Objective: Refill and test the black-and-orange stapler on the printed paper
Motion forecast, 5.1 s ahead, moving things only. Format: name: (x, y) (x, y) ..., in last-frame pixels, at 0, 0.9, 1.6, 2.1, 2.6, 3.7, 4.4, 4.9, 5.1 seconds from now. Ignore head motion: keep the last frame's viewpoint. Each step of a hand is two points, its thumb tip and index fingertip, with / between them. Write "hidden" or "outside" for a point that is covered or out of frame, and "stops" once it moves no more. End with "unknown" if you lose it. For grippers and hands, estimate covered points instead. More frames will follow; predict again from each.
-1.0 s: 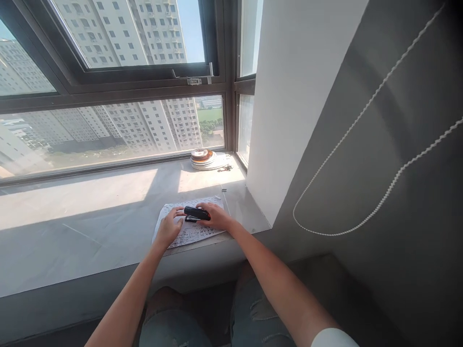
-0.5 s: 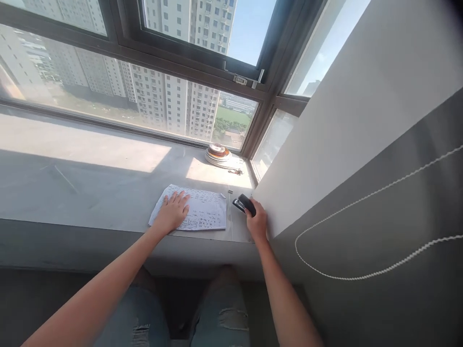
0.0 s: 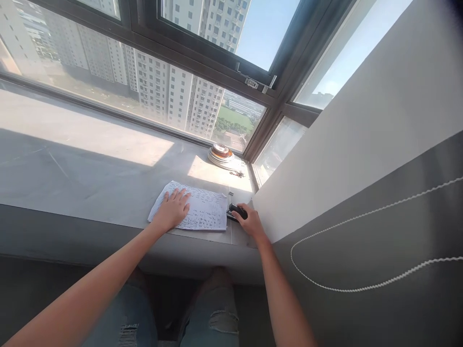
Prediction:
black-and-orange stapler: (237, 213) (234, 214) (233, 218) (246, 219) (247, 218) (222, 210) (211, 210) (138, 196) (142, 196)
printed white paper: (192, 207) (192, 207) (192, 207) (192, 207) (192, 207) (214, 216) (199, 214) (119, 202) (123, 202)
left hand: (188, 204)/(190, 194) (189, 205)/(192, 194) (189, 205)/(192, 194) (189, 205)/(192, 194) (188, 203)/(191, 194) (119, 188)/(124, 184) (86, 181)/(88, 173) (61, 173)/(69, 175) (63, 174)/(70, 175)
right hand: (234, 211)/(235, 208) (232, 204)/(234, 215) (231, 205)/(233, 217) (225, 205)/(225, 212) (223, 206)/(223, 209) (222, 209)/(223, 208) (208, 196)/(205, 187) (143, 181)/(142, 174) (146, 182)/(148, 173)

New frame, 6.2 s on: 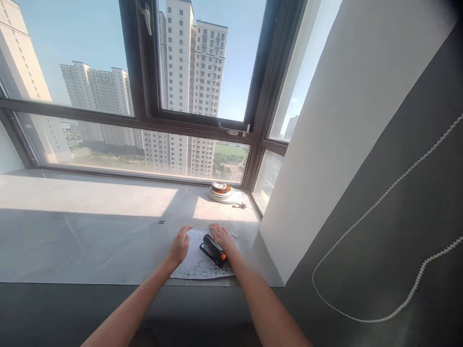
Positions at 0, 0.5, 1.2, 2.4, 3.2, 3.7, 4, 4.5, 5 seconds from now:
black-and-orange stapler: (213, 251) (210, 250) (208, 247) (209, 247) (203, 241) (208, 248) stops
small strip of staples: hidden hidden hidden hidden hidden (193, 249) (204, 259) (235, 228) (239, 233)
left hand: (188, 237)/(194, 228) (187, 245)/(193, 237) (187, 246)/(192, 237) (181, 232)/(189, 233) (186, 235)/(187, 234) (195, 246)/(194, 254) (208, 259)/(205, 271) (181, 234)/(182, 238) (160, 234)/(166, 228)
right hand: (214, 236)/(209, 230) (213, 233)/(209, 229) (209, 251)/(204, 240) (211, 247)/(210, 243) (210, 247)/(200, 241) (205, 255)/(203, 242) (207, 267)/(204, 264) (235, 233)/(235, 234) (243, 234)/(240, 235)

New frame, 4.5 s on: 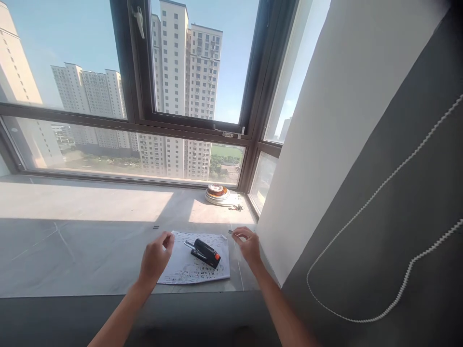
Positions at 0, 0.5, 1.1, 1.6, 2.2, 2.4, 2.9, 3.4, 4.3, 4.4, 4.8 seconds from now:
black-and-orange stapler: (205, 254) (205, 254) (205, 254) (204, 250) (204, 249) (204, 250) (202, 251) (202, 253) (205, 253) (214, 249) (247, 257)
small strip of staples: (156, 227) (157, 229) hidden hidden (176, 234) (186, 241) hidden hidden hidden hidden hidden
left hand: (176, 240)/(177, 243) (154, 240)/(161, 233) (154, 238)/(158, 239) (149, 237)/(154, 234) (180, 235)/(179, 230) (190, 242)/(190, 240) (194, 249)/(193, 248) (190, 256)/(187, 243) (181, 251)/(182, 241) stops
right hand: (231, 236)/(231, 238) (239, 237)/(236, 238) (236, 235)/(230, 233) (203, 261)/(203, 243) (205, 258)/(203, 246) (206, 257)/(203, 247) (206, 258)/(202, 247) (205, 258)/(202, 247) (209, 257)/(206, 244) (218, 255)/(215, 243) (247, 260)/(246, 250)

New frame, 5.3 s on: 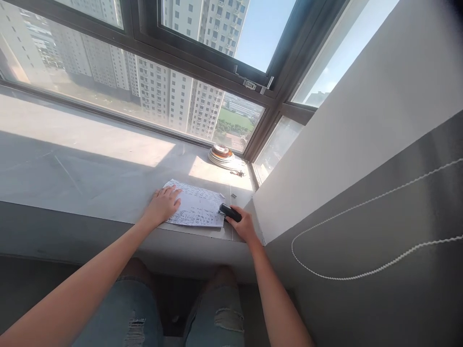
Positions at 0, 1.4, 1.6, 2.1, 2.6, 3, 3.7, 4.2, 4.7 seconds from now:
black-and-orange stapler: (231, 213) (220, 206) (221, 206) (220, 206) (221, 206) (220, 205) (220, 206) (225, 209) (224, 208)
right hand: (227, 217)/(228, 209) (216, 200)/(220, 210) (217, 201)/(219, 209) (217, 201)/(219, 209) (217, 201)/(219, 209) (216, 201)/(219, 209) (216, 201)/(220, 210) (213, 204)/(216, 208) (221, 211)/(222, 206)

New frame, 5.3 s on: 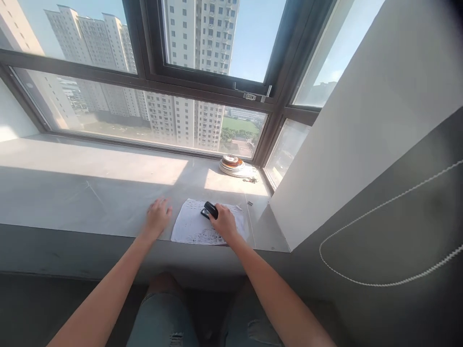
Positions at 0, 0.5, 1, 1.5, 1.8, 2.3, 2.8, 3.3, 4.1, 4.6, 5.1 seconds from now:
black-and-orange stapler: (211, 211) (241, 219) (223, 216) (172, 212) (168, 212) (215, 212) (222, 213) (222, 215) (221, 214) (222, 217) (212, 210)
printed white paper: (207, 224) (235, 227) (215, 226) (157, 223) (154, 224) (206, 221) (217, 222) stops
left hand: (169, 207)/(169, 199) (152, 212)/(147, 204) (141, 211)/(142, 203) (119, 202)/(126, 201) (115, 201)/(124, 202) (123, 204)/(129, 205) (201, 210)/(205, 203) (199, 214)/(203, 206) (194, 203)/(199, 203) (195, 202)/(199, 204) (191, 199)/(197, 204)
right hand: (210, 215)/(213, 212) (247, 210)/(244, 209) (231, 209)/(226, 200) (181, 204)/(178, 194) (179, 204)/(176, 192) (223, 207)/(220, 197) (231, 204)/(226, 203) (229, 221)/(227, 211) (234, 210)/(228, 211) (230, 214)/(226, 210) (220, 217)/(210, 209)

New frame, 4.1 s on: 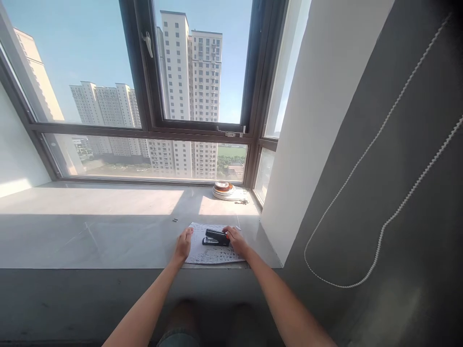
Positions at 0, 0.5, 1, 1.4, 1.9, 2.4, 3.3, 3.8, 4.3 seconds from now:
black-and-orange stapler: (216, 238) (217, 240) (206, 234) (197, 234) (213, 235) stops
small strip of staples: hidden hidden hidden hidden (189, 234) (192, 233) (228, 227) (245, 224) (245, 224)
left hand: (190, 229)/(195, 229) (190, 228)/(195, 230) (187, 226)/(193, 230) (185, 229)/(190, 231) (194, 231)/(191, 231) (194, 234)/(192, 233) (190, 229)/(190, 237) (191, 229)/(191, 236) (174, 222)/(177, 220)
right hand: (228, 232)/(222, 234) (223, 236)/(220, 233) (213, 240)/(204, 233) (207, 239)/(198, 233) (211, 237)/(215, 229) (195, 238)/(189, 233) (248, 227)/(244, 228) (217, 239)/(218, 229) (217, 243)/(215, 232)

